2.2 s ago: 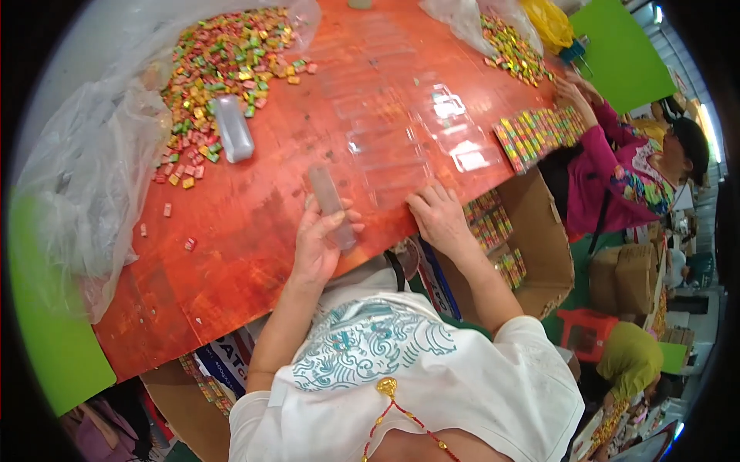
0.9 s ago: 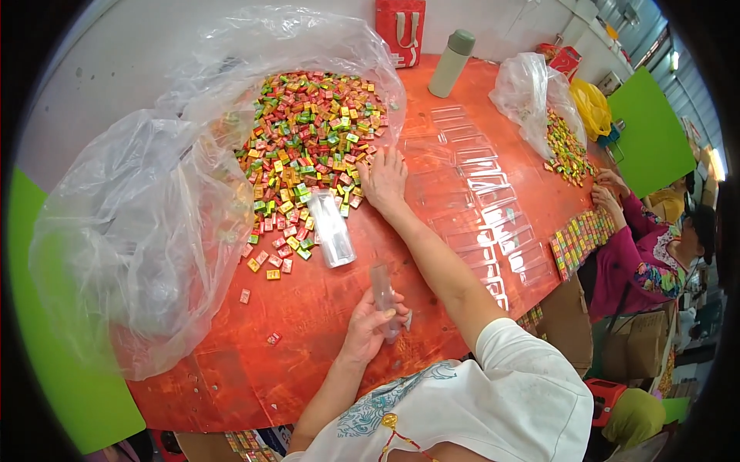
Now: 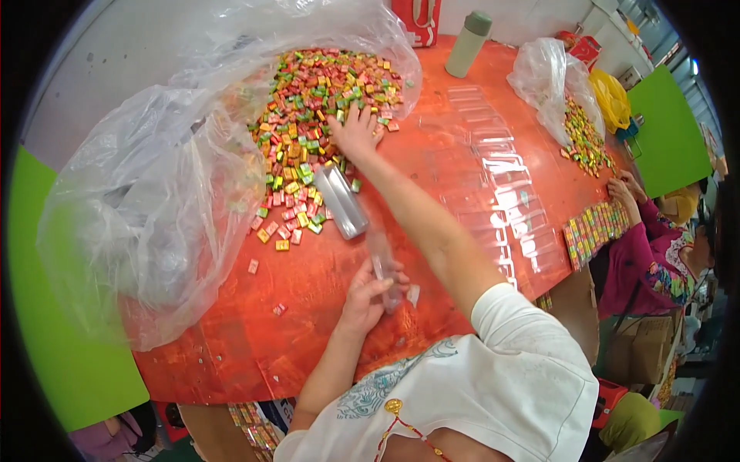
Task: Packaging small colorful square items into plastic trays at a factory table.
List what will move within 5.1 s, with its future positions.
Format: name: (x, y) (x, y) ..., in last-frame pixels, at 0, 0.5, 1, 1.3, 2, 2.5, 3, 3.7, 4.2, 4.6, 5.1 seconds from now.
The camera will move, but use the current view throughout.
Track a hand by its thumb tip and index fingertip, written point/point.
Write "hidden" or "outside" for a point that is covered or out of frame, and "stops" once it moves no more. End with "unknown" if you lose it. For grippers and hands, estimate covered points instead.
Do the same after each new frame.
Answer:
thin stack of clear plastic trays: (384, 270) (389, 281) (356, 280) (370, 267) (386, 260) (367, 248) (386, 247) (385, 254) (371, 255) (384, 257) (393, 270)
thick stack of clear plastic trays: (341, 201) (329, 208) (287, 226) stops
clear plastic tray: hidden hidden hidden hidden hidden (416, 138) (394, 151) stops
left hand: (391, 281)/(392, 258) (392, 285)/(392, 262) (360, 284)/(354, 260) (379, 271)/(368, 246) (389, 259)/(393, 245) (366, 249)/(368, 235) (389, 244)/(389, 227) (391, 255)/(393, 238) (370, 255)/(371, 239) (390, 260)/(381, 236) (396, 271)/(395, 247)
right hand: (329, 121)/(358, 104) (321, 203)/(323, 183) (338, 180)/(350, 161) (365, 243)/(363, 245) (391, 241)/(392, 248) (398, 167)/(397, 165) (381, 235)/(383, 238) (389, 242)/(391, 249) (401, 197)/(399, 197) (381, 245)/(382, 243) (396, 254)/(398, 262)

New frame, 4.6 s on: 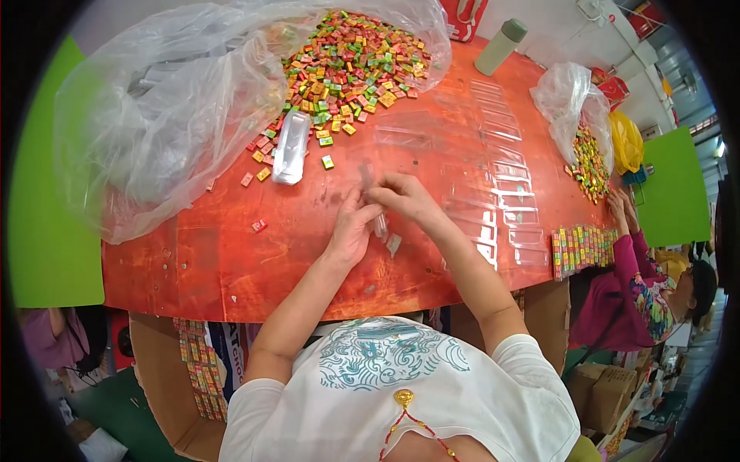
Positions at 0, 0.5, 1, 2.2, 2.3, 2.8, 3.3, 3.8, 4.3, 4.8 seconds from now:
thin stack of clear plastic trays: (375, 202) (380, 213) (365, 209) (366, 217) (369, 219) (351, 220) (365, 231) (375, 240) (374, 242) (323, 221)
clear plastic tray: hidden hidden hidden hidden hidden (429, 212) (408, 201) stops
left hand: (380, 204)/(376, 182) (383, 212)/(387, 192) (367, 208)/(368, 191) (371, 220)/(369, 202) (376, 224)/(374, 203) (355, 221)/(361, 208) (367, 230)/(371, 207) (382, 240)/(383, 210) (378, 241)/(381, 209) (321, 224)/(325, 205)
right hand: (374, 189)/(375, 190) (387, 197)/(387, 207) (406, 167)/(408, 166) (401, 195)/(404, 192) (380, 212)/(378, 213) (420, 195)/(415, 198) (385, 224)/(388, 219) (376, 229)/(375, 233) (378, 230)/(373, 233) (425, 236)/(427, 234)

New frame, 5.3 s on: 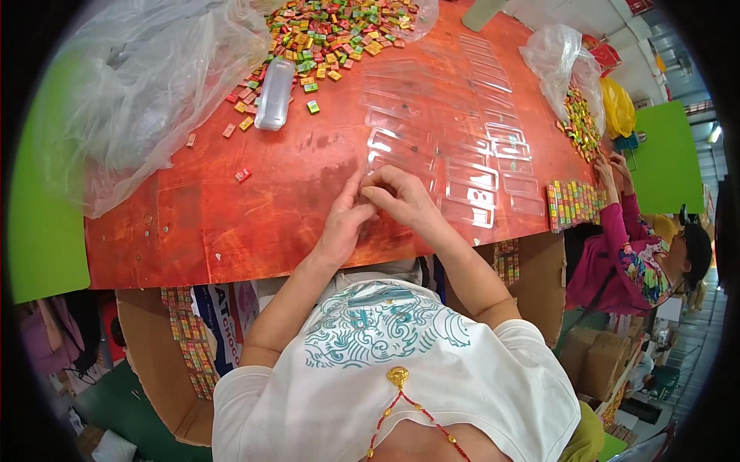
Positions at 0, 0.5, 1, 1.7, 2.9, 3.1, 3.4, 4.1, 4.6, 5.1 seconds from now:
thick stack of clear plastic trays: (275, 94) (275, 94) (275, 94) (275, 94) (282, 95) (299, 98) (298, 140) (246, 144) (249, 108) (303, 166)
left hand: (372, 202)/(367, 167) (369, 200)/(370, 171) (347, 225)/(333, 183) (392, 161)/(385, 120) (289, 124)/(272, 98) (313, 143)/(297, 110) (292, 147)/(278, 123) (240, 141)/(245, 132) (246, 110)/(257, 98) (301, 174)/(302, 147)
right hand: (370, 190)/(369, 186) (377, 191)/(372, 196) (405, 230)/(399, 223) (408, 137)/(419, 115) (288, 96)/(288, 91) (306, 102)/(298, 96) (313, 141)/(301, 131) (292, 100)/(326, 78) (273, 86)/(285, 58) (312, 161)/(312, 169)

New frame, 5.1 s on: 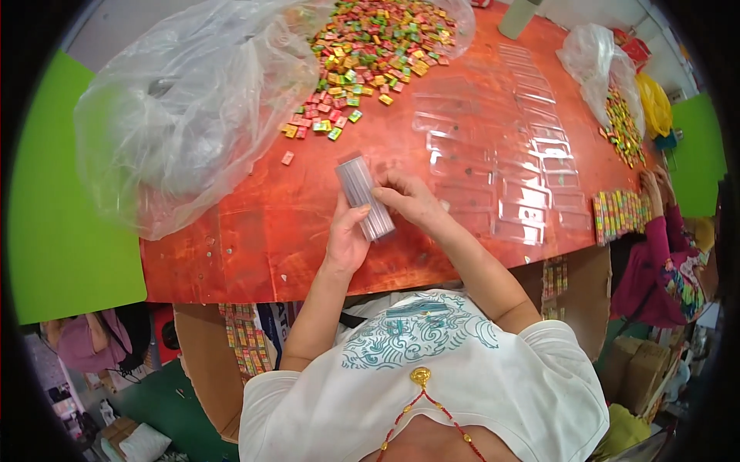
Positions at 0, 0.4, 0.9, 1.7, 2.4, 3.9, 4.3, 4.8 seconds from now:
thick stack of clear plastic trays: (365, 198) (385, 223) (387, 246) (407, 268) (397, 258) (357, 215) (348, 220) (357, 216)
clear plastic tray: hidden hidden hidden (426, 265) (461, 242) hidden hidden hidden
left hand: (364, 204)/(362, 176) (386, 226)/(388, 202) (396, 252)/(390, 225) (408, 277)/(415, 248) (401, 266)/(401, 240) (366, 225)/(361, 188) (349, 222)/(348, 199) (366, 223)/(354, 190)
right hand: (373, 190)/(372, 196) (399, 214)/(399, 219) (399, 242)/(400, 246) (433, 265)/(430, 273) (456, 259)/(456, 245) (371, 206)/(370, 214) (394, 144)/(397, 143) (360, 209)/(364, 212)

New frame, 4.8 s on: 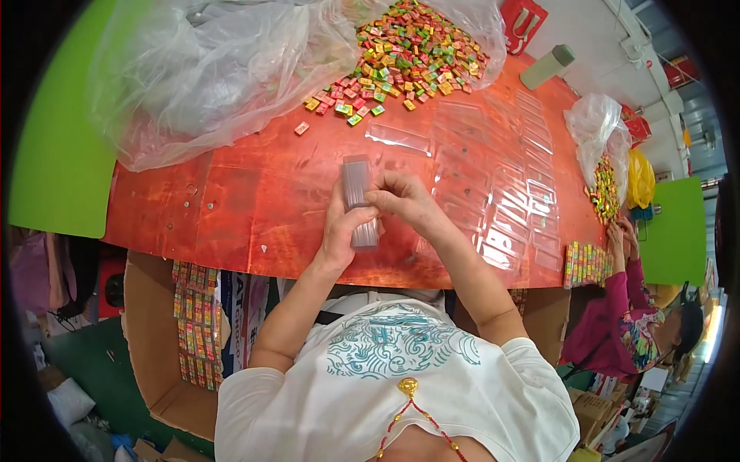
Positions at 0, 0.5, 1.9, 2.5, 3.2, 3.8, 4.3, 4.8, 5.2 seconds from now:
thick stack of clear plastic trays: (361, 201) (348, 208) (326, 208) (345, 222) (302, 222) (342, 242) (332, 240) (326, 237) (357, 226)
clear plastic tray: hidden (390, 208) (388, 165) stops
clear plastic tray: hidden hidden (408, 211) (384, 188) stops
left hand: (370, 209)/(362, 177) (350, 209)/(353, 189) (334, 212)/(332, 190) (354, 228)/(349, 192) (312, 226)/(305, 201) (354, 250)/(345, 207) (341, 250)/(339, 212) (342, 249)/(337, 215) (368, 261)/(350, 201)
right hand: (368, 195)/(369, 199) (388, 184)/(387, 192) (402, 181)/(402, 180) (355, 219)/(355, 225) (388, 213)/(392, 211) (352, 239)/(352, 243) (375, 235)/(375, 240) (370, 238)/(369, 232) (371, 235)/(374, 237)

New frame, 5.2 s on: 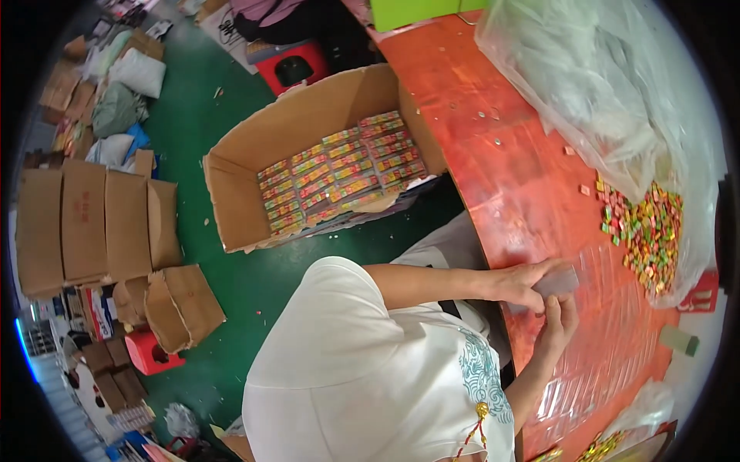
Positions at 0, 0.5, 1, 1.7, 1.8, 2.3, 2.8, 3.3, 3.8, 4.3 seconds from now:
thick stack of clear plastic trays: (555, 283) (540, 264) (540, 246) (544, 237) (536, 223) (536, 220) (541, 238) (521, 219) (533, 233) (516, 222)
clear plastic tray: hidden hidden hidden hidden (584, 245) (593, 210) stops
left hand: (539, 309)/(569, 266) (542, 280)/(560, 249) (542, 254)/(553, 236) (548, 246)/(560, 229) (538, 229)/(549, 220) (542, 227)/(546, 208) (546, 250)/(555, 225) (529, 228)/(533, 210) (536, 250)/(545, 221) (521, 226)/(531, 215)
right hand: (551, 297)/(549, 301) (549, 277)/(543, 278) (548, 256)/(541, 258) (560, 245)/(552, 248) (589, 247)/(583, 249) (580, 218)/(585, 221) (553, 237)/(547, 244) (577, 213)/(578, 219) (539, 233)/(535, 238) (551, 233)/(546, 239)

